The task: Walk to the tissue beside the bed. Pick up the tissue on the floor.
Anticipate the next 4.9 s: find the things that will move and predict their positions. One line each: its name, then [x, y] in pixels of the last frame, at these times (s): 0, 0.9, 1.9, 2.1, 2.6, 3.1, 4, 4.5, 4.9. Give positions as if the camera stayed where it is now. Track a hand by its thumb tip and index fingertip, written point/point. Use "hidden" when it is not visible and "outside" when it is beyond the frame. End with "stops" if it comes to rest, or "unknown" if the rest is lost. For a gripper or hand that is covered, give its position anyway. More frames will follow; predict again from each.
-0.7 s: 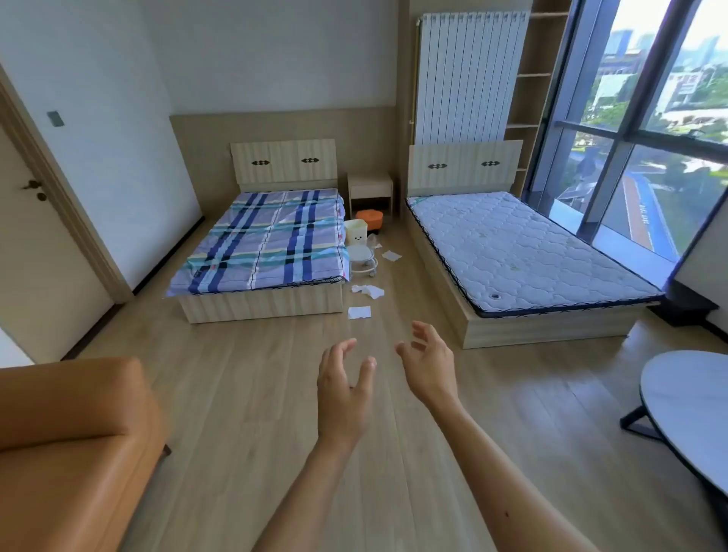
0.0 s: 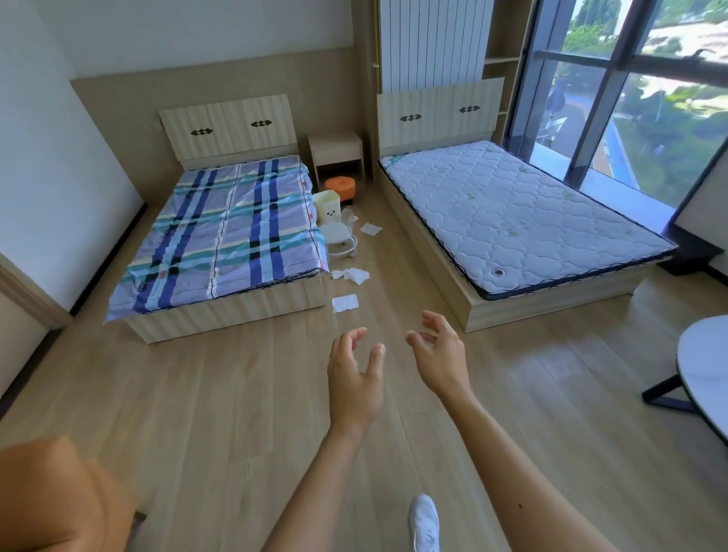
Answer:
white square tissue: [345, 303] [345, 303] [345, 303] [345, 303] [345, 303] [350, 273] [358, 268] [364, 224] [370, 194]
left hand: [378, 343]/[368, 329] [370, 189]/[366, 188] [360, 212]/[356, 214] [356, 246]/[352, 246] [355, 298]/[348, 297] [345, 271]/[346, 272] [359, 263]/[357, 265] [367, 222]/[365, 221] [372, 191]/[369, 191]
right hand: [409, 333]/[422, 313] [387, 187]/[394, 182] [360, 209]/[360, 207] [359, 234]/[360, 232] [358, 275]/[357, 268] [358, 281]/[358, 273] [360, 266]/[359, 266] [377, 225]/[376, 220] [388, 199]/[389, 195]

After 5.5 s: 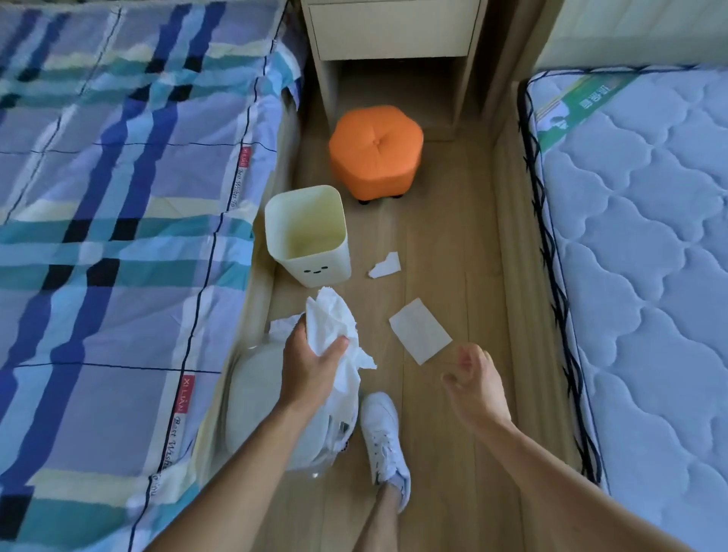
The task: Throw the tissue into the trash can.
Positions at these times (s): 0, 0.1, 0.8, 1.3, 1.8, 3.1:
white square tissue: [336, 341] [311, 292] [315, 308] [309, 319] [342, 290] [344, 248]
white rectangular tissue: [420, 331] [420, 331] [420, 331] [414, 328] [386, 278] [392, 240]
left hand: [345, 335]/[333, 317] [322, 294]/[309, 275] [308, 312]/[309, 308] [304, 321]/[302, 323] [340, 297]/[336, 295] [351, 258]/[334, 236]
right hand: [450, 378]/[451, 354] [437, 343]/[440, 321] [414, 338]/[406, 309] [426, 329]/[416, 324] [395, 275]/[390, 273] [392, 232]/[400, 223]

